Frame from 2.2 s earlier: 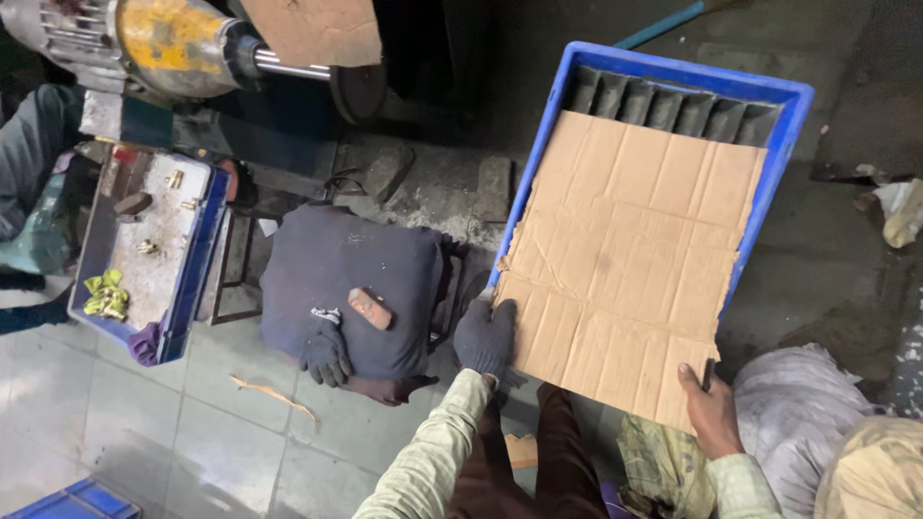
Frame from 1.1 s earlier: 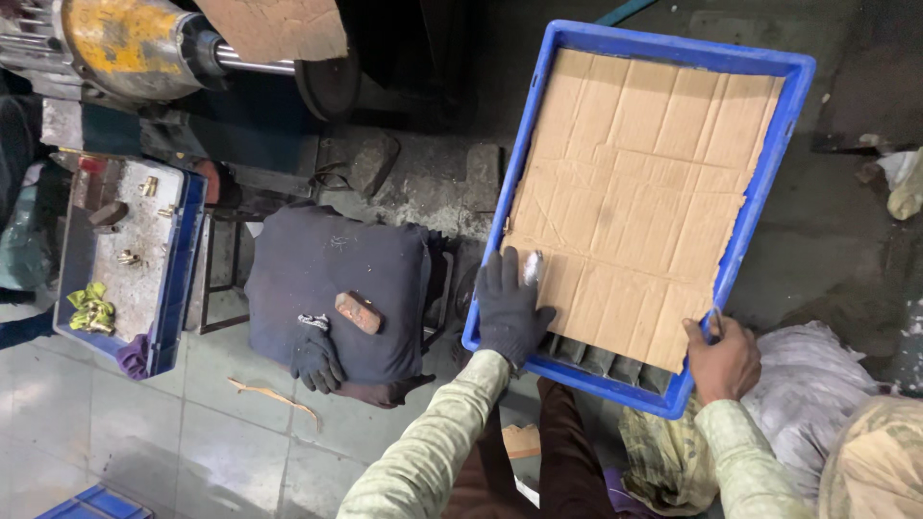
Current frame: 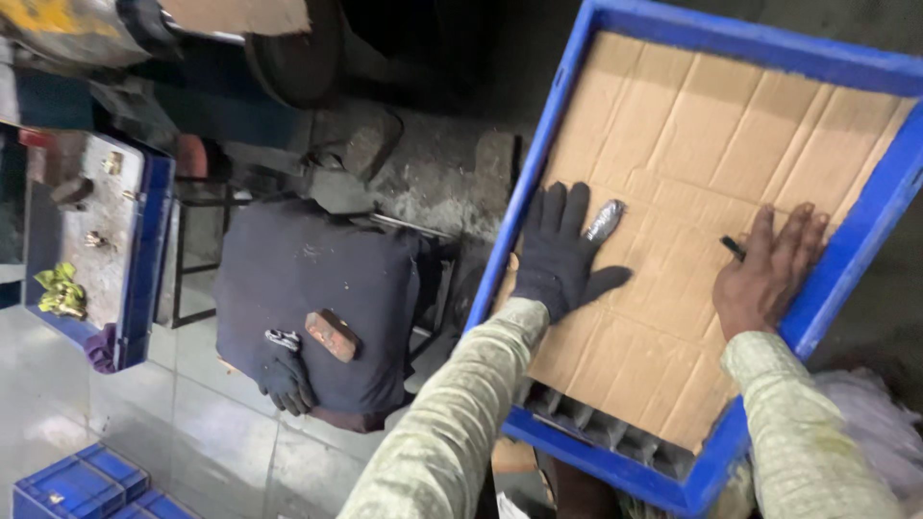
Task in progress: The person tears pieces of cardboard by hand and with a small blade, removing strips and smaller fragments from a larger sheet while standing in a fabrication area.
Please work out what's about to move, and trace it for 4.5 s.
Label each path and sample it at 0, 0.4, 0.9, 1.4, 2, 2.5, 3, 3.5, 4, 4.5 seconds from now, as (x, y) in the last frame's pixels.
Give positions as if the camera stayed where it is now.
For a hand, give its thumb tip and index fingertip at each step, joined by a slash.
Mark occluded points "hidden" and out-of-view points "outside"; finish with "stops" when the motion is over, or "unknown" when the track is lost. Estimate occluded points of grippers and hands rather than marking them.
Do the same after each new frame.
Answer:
large cardboard sheet: (707, 238) (704, 231) (685, 209) (627, 284) stops
long cardboard strip with handwriting: (512, 456) (512, 456) (512, 456) (512, 456) (512, 456) (512, 456) (512, 456) (512, 456) (464, 416) (492, 502)
small metal blade: (734, 248) (730, 248) (697, 314) hidden hidden hidden hidden hidden hidden hidden
left hand: (625, 276)/(613, 207) (640, 261)/(633, 192) (647, 277)/(639, 210) (502, 427)/(499, 378) (380, 498)/(376, 467) outside/(354, 518) outside/(398, 517) (366, 470)/(366, 441) (354, 446)/(352, 418) (360, 491)/(354, 459)
right hand: (744, 244)/(762, 216) (736, 251)/(760, 220) (715, 297)/(739, 260) (716, 393)/(715, 377) outside outside outside (494, 431)/(513, 445) (467, 405)/(494, 412) (499, 486)/(513, 479)

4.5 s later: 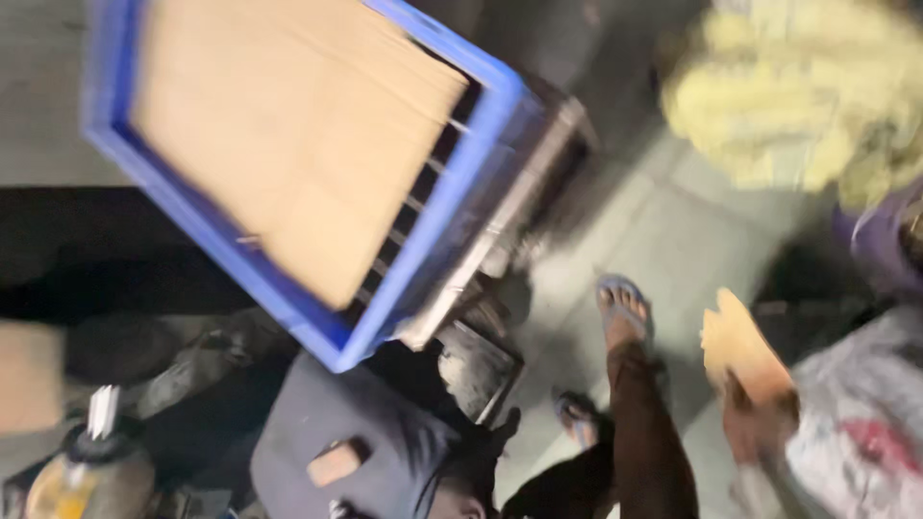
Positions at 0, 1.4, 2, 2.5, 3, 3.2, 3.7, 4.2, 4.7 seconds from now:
left hand: (541, 443)/(512, 402) outside/(350, 465) (539, 242)/(540, 219) (569, 186)/(519, 190) (565, 163)/(500, 197) (556, 161)/(506, 190) (564, 147)/(516, 170) (568, 156)/(523, 175) (556, 148)/(503, 179)
right hand: (779, 391)/(803, 376) outside outside outside outside outside outside outside outside

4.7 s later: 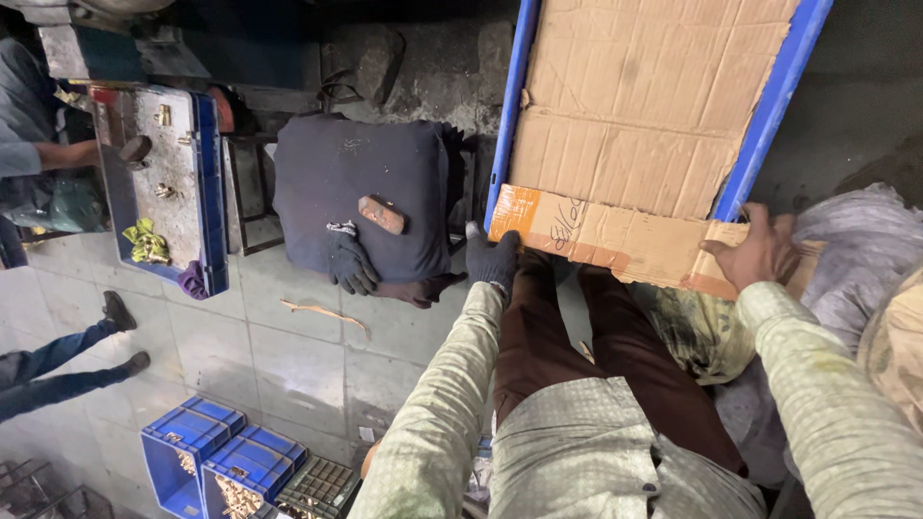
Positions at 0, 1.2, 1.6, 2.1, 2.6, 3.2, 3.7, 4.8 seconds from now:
long cardboard strip with handwriting: (646, 245) (539, 360) (442, 433) (444, 452) (384, 447) (381, 459) (379, 462) (415, 423)
small metal blade: hidden hidden (622, 282) (498, 359) (499, 363) (504, 365) (510, 371) (545, 379)
left hand: (514, 233)/(474, 221) (545, 365)/(543, 336) (451, 396)/(451, 367) (448, 418)/(456, 373) (468, 419)/(467, 405) (475, 421)/(472, 414) (478, 423)/(472, 418) (494, 414)/(487, 410)
right hand: (702, 248)/(744, 209) (578, 326)/(608, 294) (586, 313)/(585, 293) (524, 394)/(524, 367) (513, 391)/(530, 376) (521, 390)/(540, 388) (522, 393)/(534, 383) (551, 388)/(566, 384)

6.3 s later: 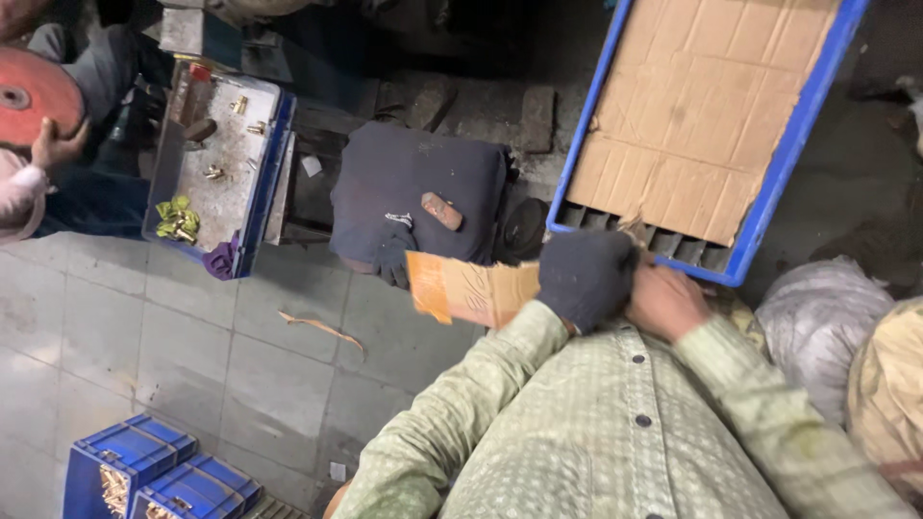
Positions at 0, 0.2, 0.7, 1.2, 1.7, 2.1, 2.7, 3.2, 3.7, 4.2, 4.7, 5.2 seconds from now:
long cardboard strip with handwriting: (505, 291) (490, 279) (538, 255) (477, 274) (494, 249) (546, 195) (648, 222) (641, 225) (643, 218) (642, 199) (619, 194) (630, 214)
small metal blade: hidden hidden (695, 293) (697, 237) (698, 187) hidden hidden hidden hidden hidden (750, 166) (746, 118)
square cardboard scrap with brown tape: hidden hidden (631, 153) (636, 157) (668, 178) (832, 313) (783, 267) stops
left hand: (630, 259)/(621, 261) (584, 197)/(576, 210) (536, 202)/(529, 195) (449, 240)/(442, 231) (462, 214)/(449, 195) (491, 158)/(487, 140) (546, 211)/(537, 201) (477, 304)/(460, 292) (508, 277)/(494, 270) (640, 257)/(643, 190) (599, 182)/(590, 146) (612, 192)/(606, 144)
right hand: (637, 307)/(653, 303) (668, 316)/(666, 294) (703, 310)/(694, 298) (633, 187)/(668, 152) (668, 198)/(692, 197) (816, 292)/(846, 298) (717, 246)/(727, 238) (687, 242)/(711, 242) (697, 236)/(712, 234) (694, 227)/(693, 221) (729, 177)/(714, 180) (705, 154)/(699, 138)

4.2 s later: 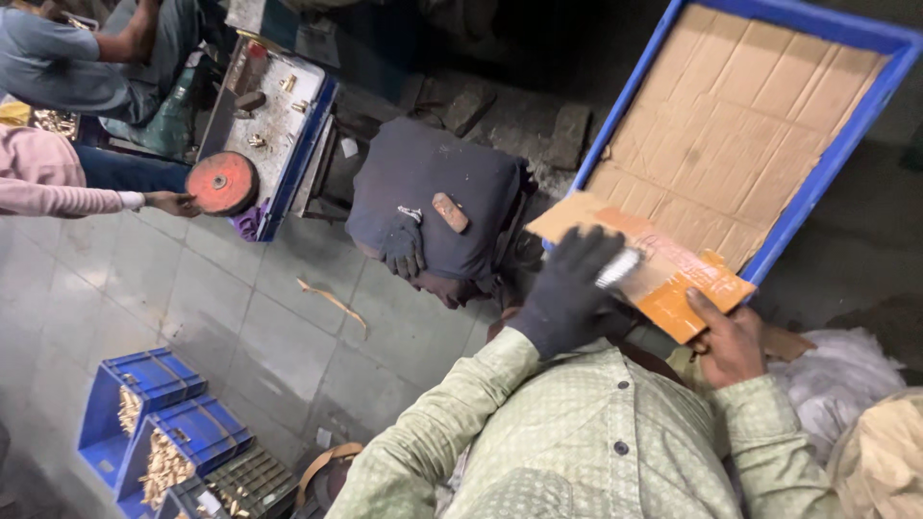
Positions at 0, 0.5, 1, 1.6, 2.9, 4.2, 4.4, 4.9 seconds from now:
long cardboard strip with handwriting: (642, 262) (608, 262) (612, 285) (634, 294) (412, 389) (258, 332) (284, 337) (369, 349)
small metal blade: hidden (747, 254) (736, 216) (705, 241) hidden hidden hidden (612, 352)
left hand: (625, 322)/(634, 261) (591, 247)/(589, 211) (593, 265)/(597, 217) (615, 230)/(597, 175) (381, 390)/(374, 371) (187, 353)/(197, 338) (200, 347)/(209, 331) (285, 331)/(294, 317)
right hand: (693, 297)/(694, 290) (725, 262)/(711, 260) (693, 243)/(690, 226) (663, 252)/(651, 248) (421, 354)/(431, 336) (604, 363)/(615, 365) (605, 357)/(616, 363) (627, 327)/(635, 336)

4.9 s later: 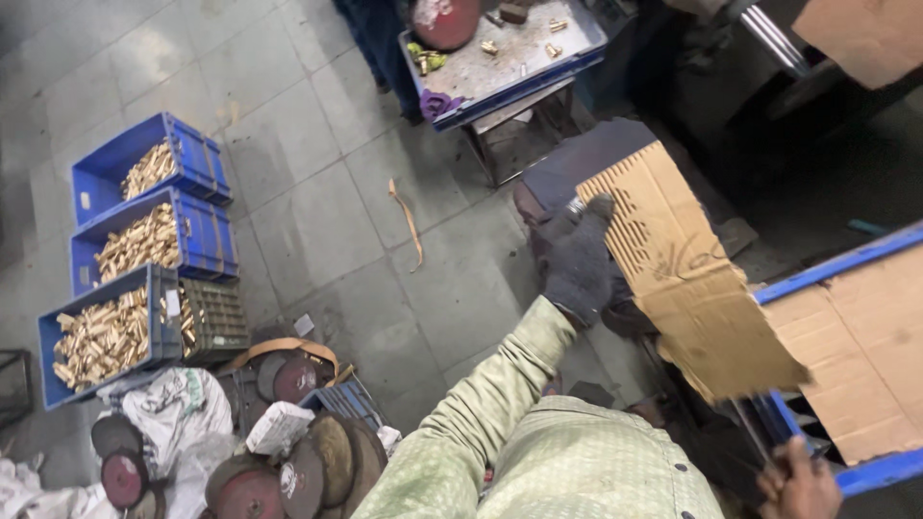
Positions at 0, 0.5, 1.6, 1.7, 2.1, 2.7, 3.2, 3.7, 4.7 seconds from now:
long cardboard strip with handwriting: (689, 274) (843, 354) (770, 384) (766, 386) (761, 391) (771, 396) (769, 382) (747, 368) (755, 366)
small metal blade: (753, 432) hidden (801, 396) (797, 398) (793, 396) (761, 357) (751, 321) (752, 326) (750, 317)
left hand: (603, 197)/(618, 192) (802, 279)/(814, 277) (557, 362)/(528, 346) (566, 361)/(537, 346) (601, 343)/(573, 323) (572, 363)/(545, 344) (537, 386)/(516, 391) (523, 388)/(498, 385) (528, 388)/(506, 396)
right hand: (795, 422)/(789, 435) (859, 430)/(910, 423) (793, 395)/(801, 393) (789, 395)/(802, 396) (783, 404)/(800, 408) (752, 360)/(773, 357) (730, 330)/(754, 321) (728, 331)/(748, 323) (733, 317)/(747, 317)

